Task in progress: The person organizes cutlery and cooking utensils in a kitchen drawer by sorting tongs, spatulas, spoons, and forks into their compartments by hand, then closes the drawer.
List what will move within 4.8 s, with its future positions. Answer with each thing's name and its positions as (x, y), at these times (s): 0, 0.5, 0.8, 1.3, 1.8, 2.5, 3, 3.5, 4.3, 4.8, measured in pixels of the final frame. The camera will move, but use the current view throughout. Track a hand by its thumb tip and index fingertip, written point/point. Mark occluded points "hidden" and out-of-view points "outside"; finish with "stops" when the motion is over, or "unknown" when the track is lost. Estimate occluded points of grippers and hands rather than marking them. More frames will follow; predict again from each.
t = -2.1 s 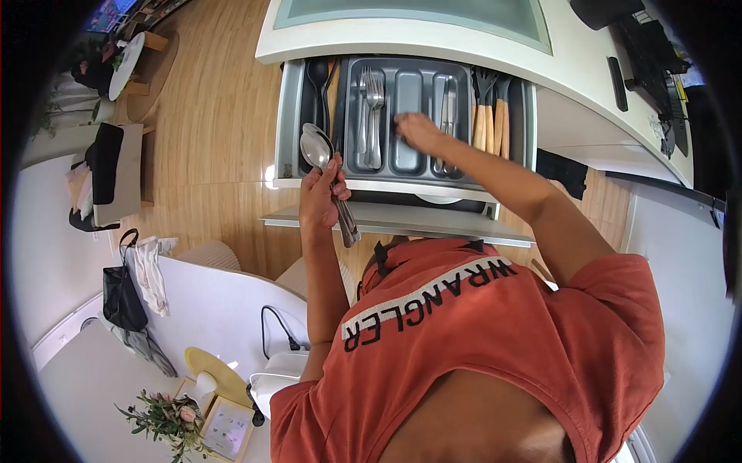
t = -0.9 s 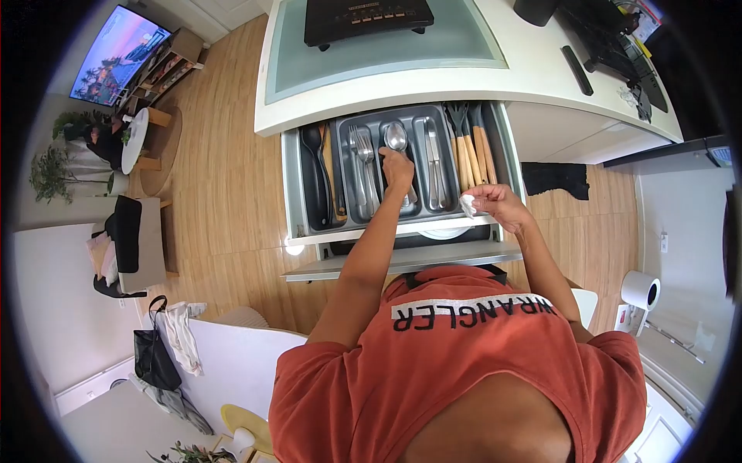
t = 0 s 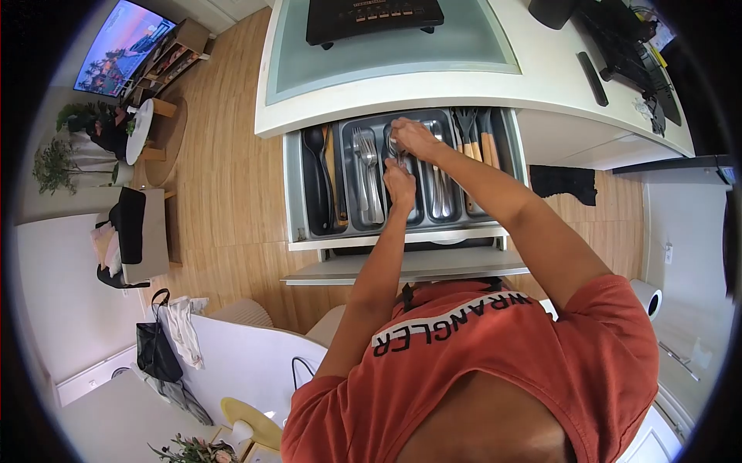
bunch of metal forks: (368, 175) (368, 175) (368, 175) (368, 175) (368, 175) (364, 179) (369, 176) (369, 179) (360, 198) (347, 208)
crumpled white tissue: (429, 165) (419, 167) (403, 177) (408, 183) (555, 76) (558, 78) (558, 78) (549, 87) (345, 165) hidden
left hand: (403, 167)/(397, 163) (403, 163)/(397, 162) (405, 170)/(392, 160) (414, 169)/(401, 160) (377, 174)/(373, 175) (365, 174)/(363, 181) (375, 180)/(363, 177) (374, 179)/(369, 177) (371, 186)/(380, 186) (342, 187)/(370, 192)
right hand: (402, 141)/(399, 139) (421, 167)/(419, 162) (399, 196)/(400, 192) (411, 199)/(407, 196) (548, 69)/(556, 57) (363, 156)/(365, 141) (423, 98)/(426, 85) (554, 90)/(550, 77) (364, 163)/(354, 158) (368, 197)/(357, 191)

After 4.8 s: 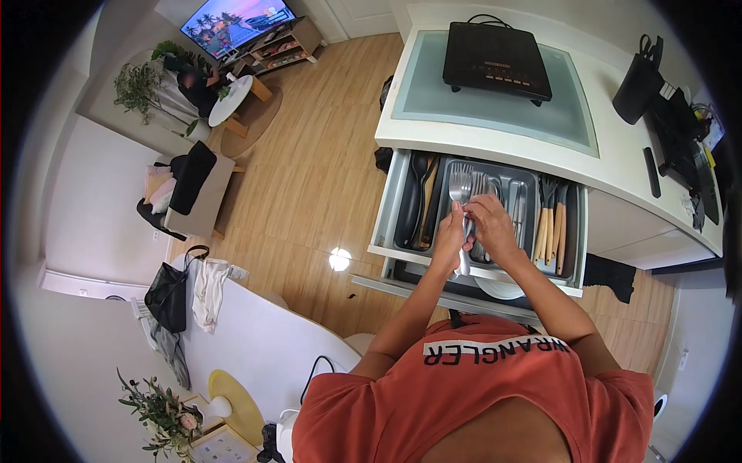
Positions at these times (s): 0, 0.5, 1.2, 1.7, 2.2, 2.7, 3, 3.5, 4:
bunch of metal forks: (461, 218) (461, 222) (450, 207) (477, 198) (472, 202) (475, 196) (468, 200) (445, 184) (474, 204)
left hand: (456, 202)/(474, 216) (461, 206)/(472, 213) (446, 184)/(457, 188) (481, 191)/(482, 188) (472, 175)/(483, 187) (477, 189)/(489, 197) (473, 190)/(482, 199) (448, 178)/(453, 182) (479, 201)/(486, 207)
right hand: (474, 217)/(470, 208) (468, 238)/(467, 233) (478, 253)/(472, 252) (495, 191)/(477, 205) (473, 233)/(474, 246) (478, 232)/(483, 247) (474, 238)/(482, 256) (553, 206)/(551, 223) (623, 144)/(640, 144)

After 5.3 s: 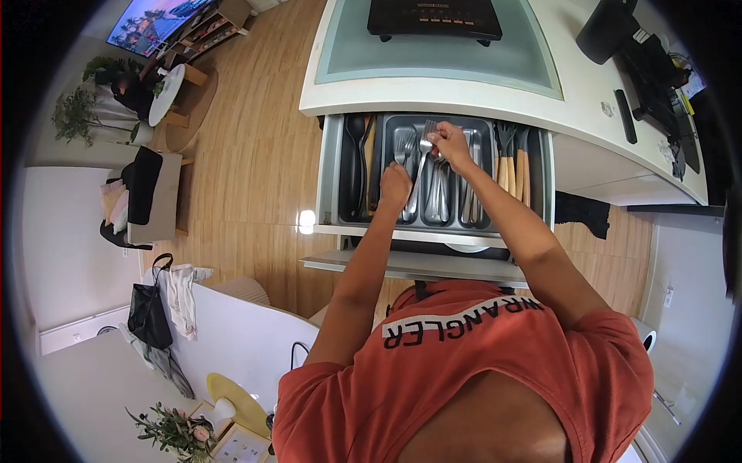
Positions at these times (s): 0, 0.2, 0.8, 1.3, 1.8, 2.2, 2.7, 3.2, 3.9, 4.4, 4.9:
left hand: (400, 168)/(398, 173) (401, 164)/(398, 171) (401, 162)/(398, 171) (406, 162)/(401, 169) (394, 176)/(393, 176) (438, 165)/(439, 169) (439, 166)/(435, 163) (448, 151)/(442, 131) (434, 136)/(440, 133) (423, 137)/(422, 121) (332, 202)/(317, 193)
right hand: (430, 135)/(430, 134) (415, 135)/(419, 130) (412, 141)/(408, 130) (415, 140)/(405, 138) (502, 142)/(501, 135) (476, 195)/(475, 187) (439, 210)/(437, 194) (470, 211)/(468, 208) (436, 178)/(439, 180) (494, 183)/(498, 177) (549, 225)/(546, 230)

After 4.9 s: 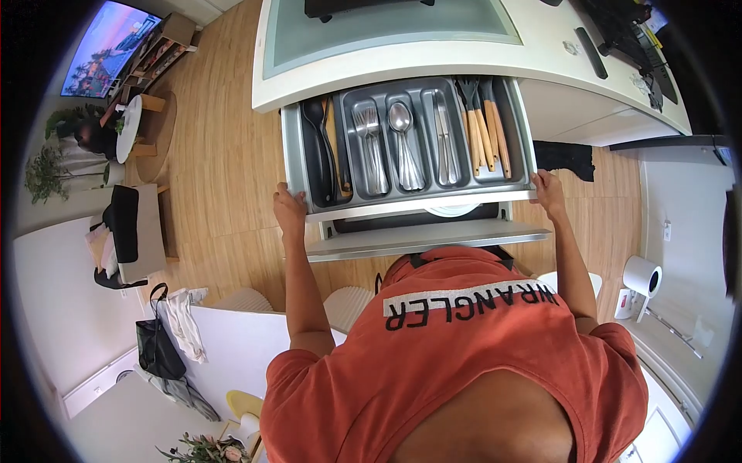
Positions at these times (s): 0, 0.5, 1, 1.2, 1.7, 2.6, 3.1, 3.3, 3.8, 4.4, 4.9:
bunch of metal spoons: (405, 146) (402, 132) (403, 132) (403, 129) (401, 127) (404, 134) (404, 131) (402, 128) (401, 129) (401, 133) (400, 141)
left hand: (304, 193)/(287, 188) (402, 157)/(404, 140) (404, 150)/(401, 141) (403, 146)/(400, 146) (401, 153)/(398, 152) (397, 114)/(398, 98) (409, 109)/(399, 86) (410, 109)/(398, 88) (406, 105)/(402, 92) (397, 99)/(403, 93) (401, 93)/(406, 90)
right hand: (532, 174)/(531, 179) (530, 161)/(531, 166) (492, 138)/(491, 135) (408, 128)/(411, 125) (409, 125)/(415, 121) (429, 118)/(427, 121) (409, 145)/(409, 138) (410, 150)/(410, 136) (406, 149)/(411, 140) (407, 150)/(407, 152) (412, 152)/(411, 151)

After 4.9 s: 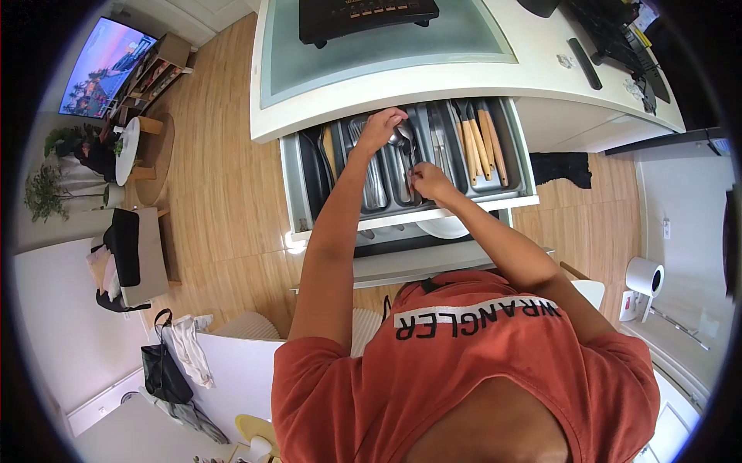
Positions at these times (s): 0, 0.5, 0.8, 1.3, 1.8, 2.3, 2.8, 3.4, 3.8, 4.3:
metal spoon: (410, 160) (426, 192) (455, 201) (420, 191) (422, 182) (411, 176) (412, 171) (417, 156) (414, 152) hidden
metal spoon: hidden (402, 154) (370, 132) (418, 163) (420, 175) (419, 160) (413, 166) (401, 157) hidden hidden
left hand: (399, 119)/(404, 115) (393, 127)/(401, 123) (325, 128)/(331, 120) (393, 142)/(391, 132) (395, 135)/(393, 127) (372, 139)/(376, 134) (390, 133)/(389, 128) (389, 127)/(399, 114) (391, 129)/(395, 121) (391, 125)/(391, 119)
right hand: (413, 178)/(412, 177) (435, 200)/(430, 201) (470, 217)/(464, 220) (432, 188)/(422, 190) (432, 192)/(420, 194) (435, 175)/(434, 179) (422, 179)/(420, 177) (415, 160)/(420, 163) (414, 148)/(421, 146) (400, 147)/(400, 147)

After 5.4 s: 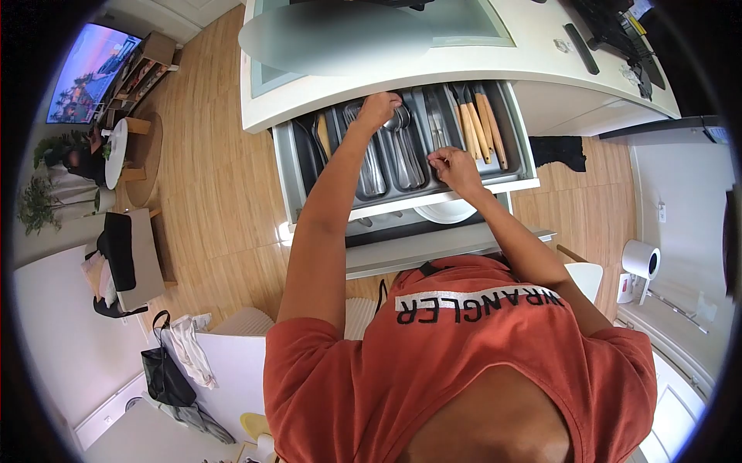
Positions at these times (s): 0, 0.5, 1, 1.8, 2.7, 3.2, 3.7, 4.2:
white cutlery drawer with gray tray: (401, 142) (401, 142) (401, 142) (401, 142) (401, 141) (395, 106) hidden hidden
left hand: (401, 103)/(400, 101) (411, 105)/(402, 102) (398, 104)/(397, 94) (328, 187)/(330, 179) (290, 214)/(290, 213) (279, 159)/(280, 159) (295, 219)/(283, 216) (299, 266)/(307, 259)
right hand: (435, 162)/(433, 159) (420, 168)/(416, 162) (425, 161)/(417, 160) (419, 180)/(420, 177) (536, 172)/(533, 171) (525, 124)/(524, 121) (505, 95)/(504, 91) (535, 247)/(539, 219)

